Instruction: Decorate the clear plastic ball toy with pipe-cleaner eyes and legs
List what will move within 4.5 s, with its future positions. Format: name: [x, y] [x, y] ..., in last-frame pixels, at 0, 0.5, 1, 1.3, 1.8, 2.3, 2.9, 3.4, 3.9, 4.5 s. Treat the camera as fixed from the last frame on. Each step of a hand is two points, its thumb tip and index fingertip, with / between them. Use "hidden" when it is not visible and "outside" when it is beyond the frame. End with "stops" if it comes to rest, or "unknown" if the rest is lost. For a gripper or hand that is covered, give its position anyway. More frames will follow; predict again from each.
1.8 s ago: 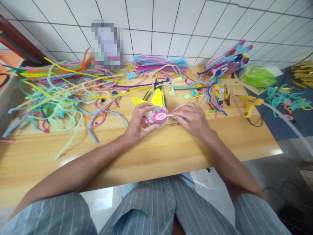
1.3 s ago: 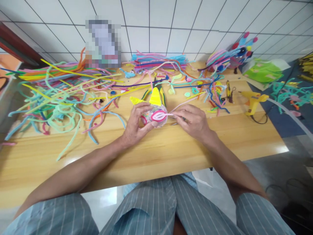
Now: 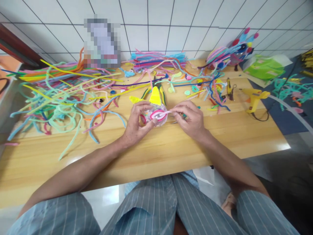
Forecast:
clear plastic ball toy with pink eyes and yellow legs: [156, 114] [156, 114] [156, 114] [155, 113] [155, 107] [154, 109] [156, 120] [160, 119] [157, 116] [156, 112]
short pale pink pipe cleaner: [170, 112] [170, 111] [170, 110] [170, 109] [165, 112] [166, 111] [165, 106] [209, 120] stops
yellow hot glue gun: [256, 96] [256, 96] [256, 96] [256, 96] [256, 96] [256, 96] [256, 96] [256, 96] [255, 97] [210, 87]
left hand: [156, 120]/[152, 109] [156, 120]/[153, 107] [153, 119]/[152, 104] [155, 122]/[152, 106] [153, 120]/[144, 113] [128, 104]/[126, 108] [154, 125]/[155, 106] [164, 129]/[158, 106] [159, 124]/[154, 103] [160, 119]/[152, 99]
right hand: [174, 112]/[169, 112] [176, 110]/[172, 110] [175, 111]/[171, 112] [175, 111]/[172, 110] [168, 115]/[167, 117] [174, 114]/[172, 114] [177, 110]/[172, 110] [205, 106]/[203, 102] [246, 99]/[247, 100] [201, 99]/[199, 98]

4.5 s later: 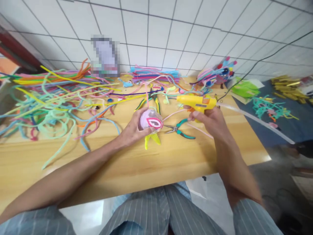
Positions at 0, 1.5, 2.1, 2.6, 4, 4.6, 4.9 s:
yellow hot glue gun: [198, 103] [172, 126] [173, 126] [173, 126] [171, 126] [172, 126] [180, 123]
right hand: [191, 112]/[190, 111] [175, 132]/[168, 124] [176, 133]/[170, 125] [177, 133]/[170, 125] [178, 134]/[169, 123] [178, 134]/[170, 124] [183, 130]/[180, 127]

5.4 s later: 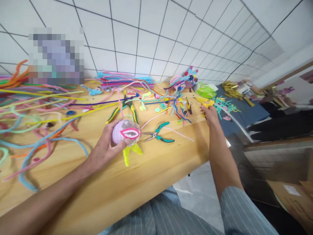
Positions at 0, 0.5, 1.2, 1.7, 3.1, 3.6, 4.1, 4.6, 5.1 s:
short pale pink pipe cleaner: [179, 134] [179, 134] [171, 130] [131, 144] [123, 142] stops
yellow hot glue gun: [207, 103] [205, 106] [197, 109] stops
right hand: [201, 105]/[201, 107] [201, 112]/[206, 110] [173, 129]/[173, 130] [142, 137]/[139, 132] [138, 136]/[132, 139] [140, 137]/[128, 139] stops

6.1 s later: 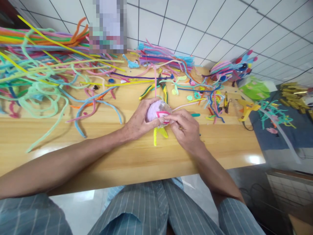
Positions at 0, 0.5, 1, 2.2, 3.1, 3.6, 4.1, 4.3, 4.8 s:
right hand: [173, 120]/[162, 119] [171, 121]/[164, 121] [172, 122]/[165, 122] [172, 123]/[164, 123] [172, 122]/[165, 123] [172, 122]/[164, 122] [170, 124]/[163, 124] [169, 125]/[164, 125] [168, 126]/[163, 120]

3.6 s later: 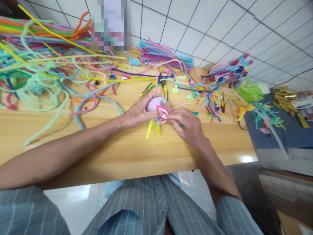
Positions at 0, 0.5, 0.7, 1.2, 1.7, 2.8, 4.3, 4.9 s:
short pale pink pipe cleaner: [167, 117] [166, 118] [165, 119] [166, 120] [166, 121] [167, 122] [175, 132] [175, 132]
teal-handled needle-nose pliers: [193, 114] [193, 114] [193, 114] [193, 114] [193, 114] [193, 114] hidden [188, 123]
left hand: [162, 113]/[162, 99] [162, 115]/[163, 100] [162, 116]/[163, 100] [163, 117]/[163, 100] [163, 117]/[164, 101] stops
right hand: [172, 119]/[165, 119] [170, 121]/[164, 120] [170, 121]/[165, 121] [168, 122]/[164, 116] [171, 122]/[162, 120] [169, 123]/[164, 121] [169, 109]/[169, 102] [188, 129]/[188, 118]

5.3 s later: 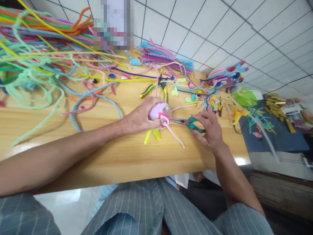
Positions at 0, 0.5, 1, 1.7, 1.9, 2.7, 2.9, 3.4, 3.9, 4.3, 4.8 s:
teal-handled needle-nose pliers: [189, 123] [184, 120] [183, 120] [205, 114] [211, 114] [182, 123] stops
right hand: [192, 129]/[191, 117] [187, 126]/[184, 114] [186, 125]/[185, 112] [203, 122]/[206, 110] [207, 123]/[209, 111] [184, 130]/[185, 117] stops

